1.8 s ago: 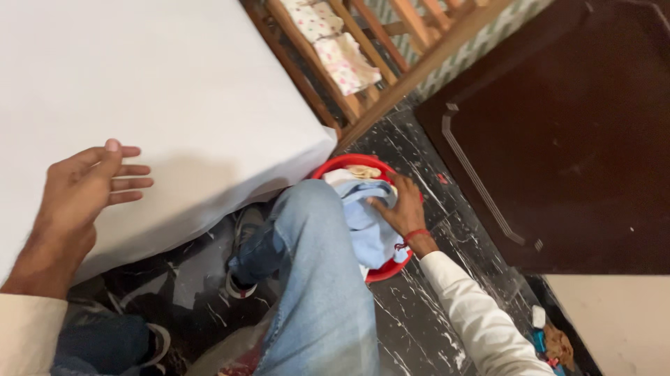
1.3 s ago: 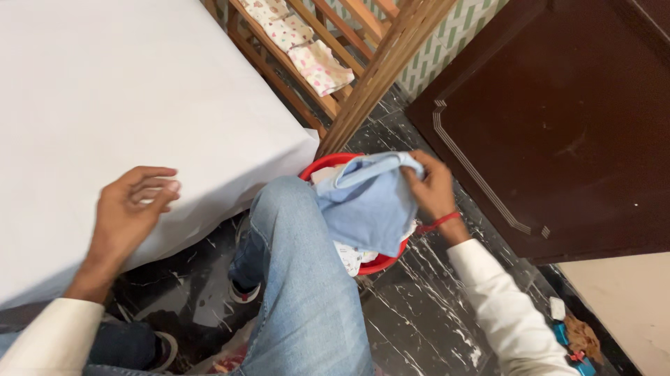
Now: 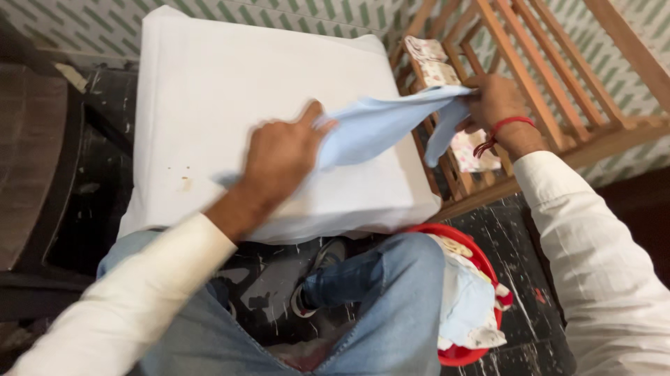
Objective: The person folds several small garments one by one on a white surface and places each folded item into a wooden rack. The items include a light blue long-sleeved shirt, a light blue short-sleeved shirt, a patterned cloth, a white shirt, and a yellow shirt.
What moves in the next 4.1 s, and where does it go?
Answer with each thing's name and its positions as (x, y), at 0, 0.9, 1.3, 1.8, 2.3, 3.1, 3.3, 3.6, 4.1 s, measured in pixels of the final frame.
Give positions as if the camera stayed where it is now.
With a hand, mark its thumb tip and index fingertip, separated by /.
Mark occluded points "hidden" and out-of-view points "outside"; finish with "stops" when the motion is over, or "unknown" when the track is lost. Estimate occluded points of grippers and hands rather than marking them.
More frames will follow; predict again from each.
light blue long-sleeved baby shirt: (375, 125) (275, 147) (284, 151) (285, 153) (290, 151) (297, 160) (300, 164) (297, 170) (298, 172)
left hand: (335, 125)/(317, 116) (278, 158)/(256, 128) (277, 150)/(258, 119) (279, 150)/(263, 118) (279, 164)/(266, 133) (292, 191)/(284, 158) (295, 194)/(284, 159) (301, 255)/(304, 245) (290, 255)/(282, 251)
right hand: (464, 108)/(465, 90) (270, 142)/(270, 116) (294, 134)/(300, 109) (309, 133)/(320, 108) (313, 149)/(325, 126) (323, 172)/(337, 148) (343, 167)/(362, 146) (339, 184)/(352, 173) (359, 209)/(354, 199)

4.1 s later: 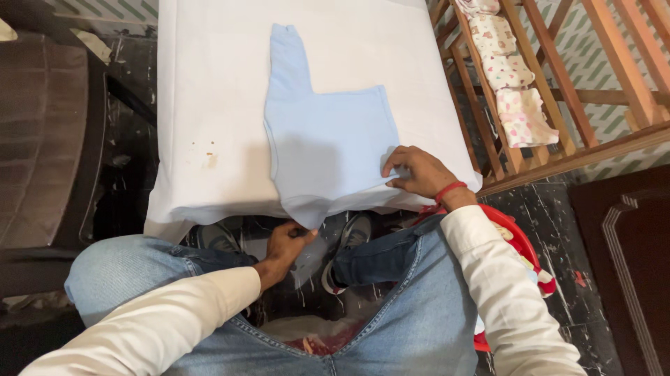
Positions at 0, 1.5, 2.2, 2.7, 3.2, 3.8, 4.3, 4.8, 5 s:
light blue long-sleeved baby shirt: (327, 144) (323, 122) (326, 122) (327, 121) (324, 119) (326, 119) (324, 124) (322, 121) (328, 116)
left hand: (317, 233)/(308, 228) (304, 148)/(296, 125) (292, 127)/(282, 115) (319, 138)/(291, 98) (344, 185)/(332, 133) (343, 184)/(331, 134) (286, 48)/(274, 19) (293, 36)/(282, 22) (306, 40)/(299, 27)
right hand: (392, 186)/(387, 175) (348, 156)/(351, 145) (388, 151)/(387, 140) (379, 142)/(394, 125) (346, 156)/(349, 113) (352, 135)/(372, 103) (367, 88)/(367, 65) (366, 83)/(367, 77) (374, 94)/(373, 87)

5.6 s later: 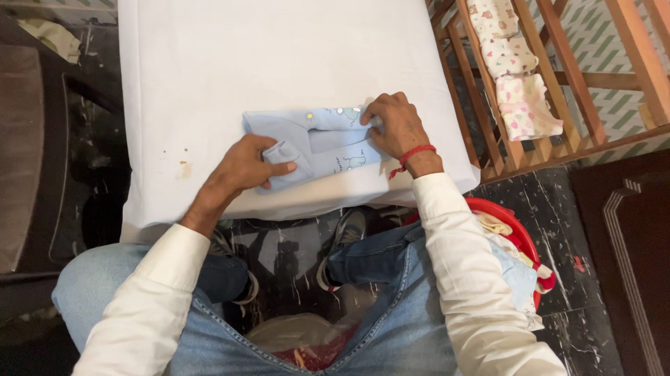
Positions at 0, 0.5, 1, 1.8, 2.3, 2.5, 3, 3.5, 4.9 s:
light blue long-sleeved baby shirt: (319, 144) (314, 142) (313, 142) (316, 143) (316, 144) (318, 144) (317, 144) (318, 145) (270, 139)
left hand: (296, 167)/(288, 161) (296, 132)/(288, 91) (311, 163)/(289, 119) (312, 166)/(288, 120) (309, 161)/(295, 123) (309, 161)/(296, 123) (308, 163)/(295, 123) (309, 164)/(296, 124) (271, 100)/(258, 99)
right hand: (375, 132)/(367, 123) (370, 123)/(361, 117) (306, 140)/(308, 109) (357, 133)/(382, 84) (365, 158)/(361, 109) (367, 158)/(360, 114) (366, 153)/(363, 108) (365, 150)/(367, 115) (281, 170)/(257, 125)

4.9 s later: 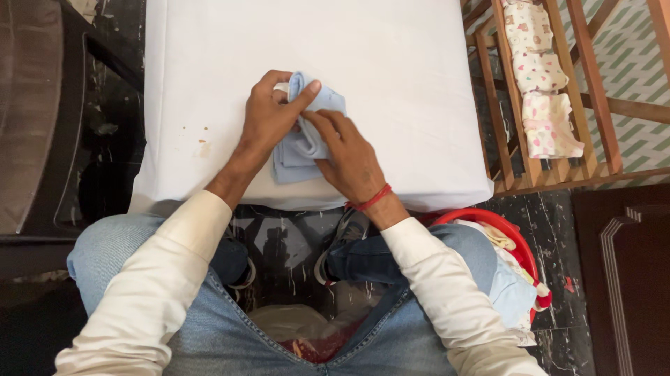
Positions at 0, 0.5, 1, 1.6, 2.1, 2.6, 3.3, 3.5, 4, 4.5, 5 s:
light blue long-sleeved baby shirt: (309, 125) (303, 127) (307, 129) (310, 118) (325, 132) (332, 127) (347, 122) (350, 125) (520, 96) (581, 120) (564, 129)
left hand: (315, 86)/(299, 82) (292, 94)/(275, 90) (286, 99)/(267, 91) (285, 79)/(264, 82) (308, 103)/(289, 89) (337, 126)/(318, 87) (333, 119)/(312, 79) (339, 118)/(320, 79) (343, 105)/(324, 81) (346, 114)/(332, 102) (346, 118)/(333, 106)
right hand: (317, 158)/(303, 110) (306, 165)/(297, 145) (286, 194)/(290, 147) (327, 143)/(326, 111) (361, 121)/(356, 114) (338, 125)/(365, 96) (343, 124)/(365, 120) (345, 127)/(371, 113) (525, 99)/(547, 91) (585, 118)/(603, 140) (575, 127)/(603, 123)

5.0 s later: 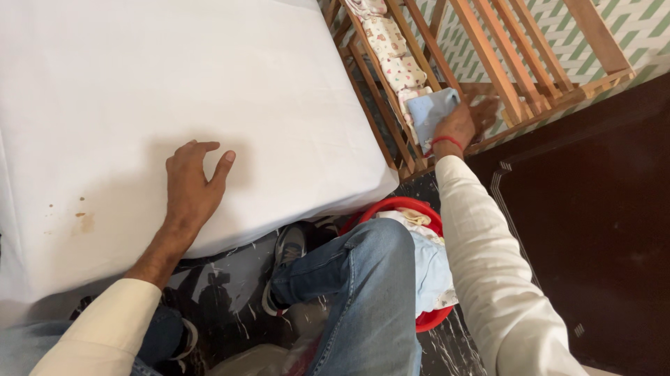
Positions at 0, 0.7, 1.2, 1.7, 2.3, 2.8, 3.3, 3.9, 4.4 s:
pale blue baby pants: (431, 267) (431, 267) (431, 267) (431, 267) (431, 267) (406, 265) (421, 268) (345, 140) (130, 132)
left hand: (232, 158)/(217, 149) (231, 174)/(224, 174) (225, 189)/(220, 189) (218, 187)/(213, 187) (212, 183)/(208, 182) (216, 182)/(206, 184) (220, 181)/(212, 181) (207, 138)/(223, 148) (120, 104)/(127, 93)
right hand: (444, 114)/(462, 106) (297, 200)/(282, 180) outside outside (373, 239)/(350, 216) (403, 303)/(416, 280) (454, 270)/(458, 260) (371, 107)/(369, 98) (217, 158)/(181, 132)

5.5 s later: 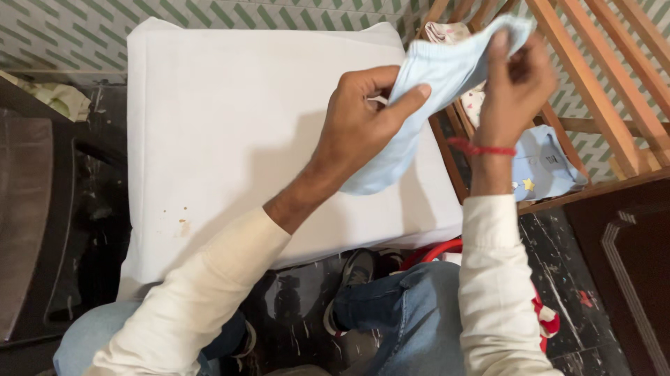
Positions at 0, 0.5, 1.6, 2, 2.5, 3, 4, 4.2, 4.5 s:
pale blue baby pants: (424, 99) (317, 192) (300, 184) (291, 181) (294, 182) (293, 181) (290, 179) (292, 183) (283, 186)
left hand: (424, 92)/(426, 90) (287, 202)/(284, 202) (295, 196)/(257, 157) (292, 188)/(256, 154) (284, 185)/(256, 154) (279, 183)/(257, 153) (279, 192)/(265, 161) stops
right hand: (497, 34)/(495, 34) (285, 146)/(279, 134) (357, 130)/(362, 130) (326, 135)/(330, 110) (309, 154)/(316, 125) (287, 187)/(287, 154) (303, 212)/(323, 179) (340, 202)/(366, 175) (317, 216)/(336, 181)

